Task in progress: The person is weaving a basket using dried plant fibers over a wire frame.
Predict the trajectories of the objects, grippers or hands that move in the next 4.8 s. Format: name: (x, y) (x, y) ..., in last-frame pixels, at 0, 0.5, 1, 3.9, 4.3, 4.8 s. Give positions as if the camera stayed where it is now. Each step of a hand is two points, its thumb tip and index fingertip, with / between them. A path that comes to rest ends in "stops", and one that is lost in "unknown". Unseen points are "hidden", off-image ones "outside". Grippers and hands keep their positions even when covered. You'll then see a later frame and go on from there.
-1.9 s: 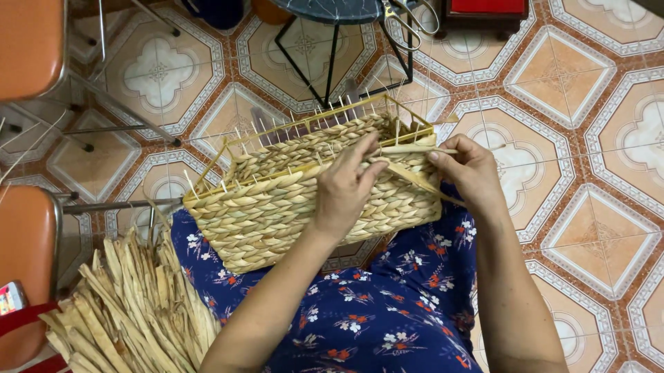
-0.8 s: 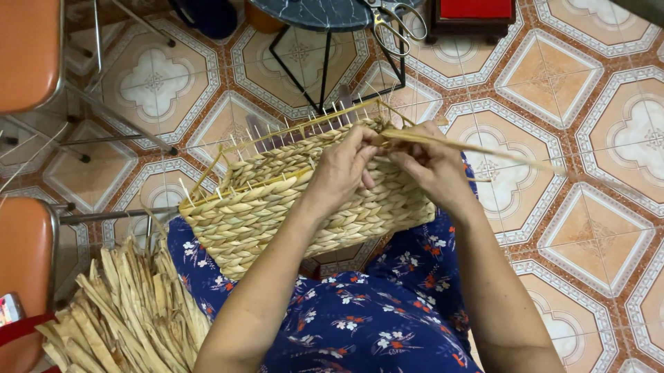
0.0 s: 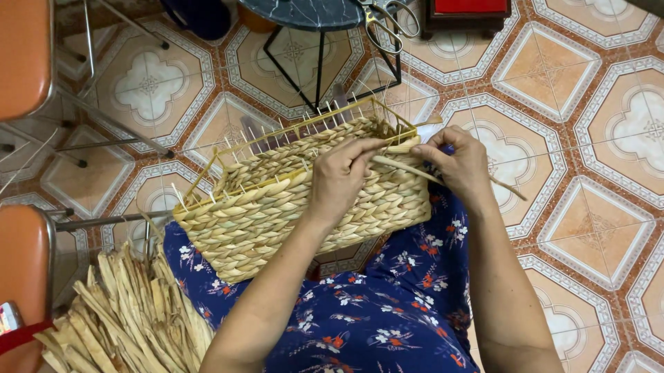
woven basket on wire frame: (301, 193) (300, 196) (299, 196) (295, 213) stops
long dried fiber strip: hidden hidden hidden (190, 258) (328, 255) (433, 225)
thin dried weaving strand: (420, 172) (401, 175) (423, 126) (431, 195) stops
left hand: (372, 151)/(380, 144) (381, 147)/(381, 145) (392, 151)/(384, 147) (177, 293)/(178, 287) (299, 272)/(300, 265) (289, 291)/(293, 276)
right hand: (416, 150)/(429, 152) (412, 165)/(411, 141) (418, 140)/(409, 125) (510, 177)/(504, 158) (380, 239)/(376, 225) (603, 173)/(585, 172)

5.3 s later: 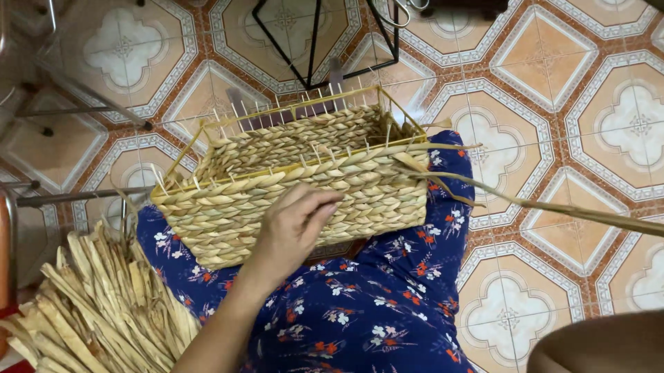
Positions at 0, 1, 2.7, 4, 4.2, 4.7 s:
woven basket on wire frame: (293, 184) (295, 186) (313, 171) (302, 187) (301, 188) (307, 188)
long dried fiber strip: hidden hidden hidden (461, 149) (460, 145) (464, 177)
thin dried weaving strand: (436, 181) (438, 191) (453, 182) (449, 177) (475, 129) (448, 156)
left hand: (332, 208)/(337, 194) (397, 164)/(400, 154) (420, 155)/(430, 132) (415, 156)/(415, 136) (425, 164)/(420, 150) (419, 175)/(426, 161)

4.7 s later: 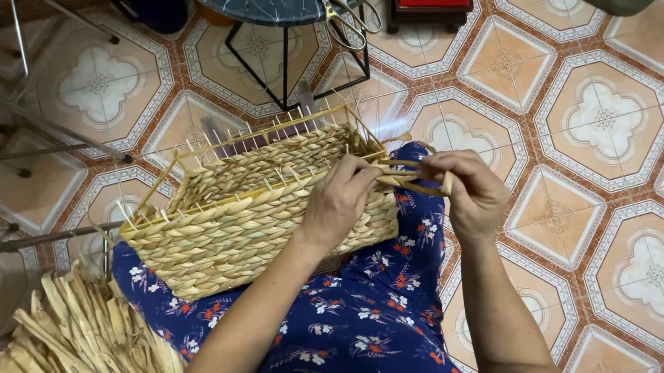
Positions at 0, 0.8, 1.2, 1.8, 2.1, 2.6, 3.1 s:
long dried fiber strip: (415, 183) (399, 163) (395, 169) (393, 181) (385, 177) (400, 177) (406, 177)
thin dried weaving strand: (403, 163) hidden hidden hidden hidden (403, 135) (440, 123)
left hand: (373, 185)/(378, 170) (368, 184)/(370, 167) (372, 188)/(374, 171) (374, 191)/(374, 175) (378, 194)/(374, 174) (380, 188)/(371, 165) (371, 173)/(355, 151)
right hand: (443, 171)/(436, 162) (395, 147)/(384, 150) (393, 152)/(385, 152) (390, 151)/(381, 154) (394, 147)/(391, 152) (425, 117)/(431, 123) (495, 92)/(497, 101)

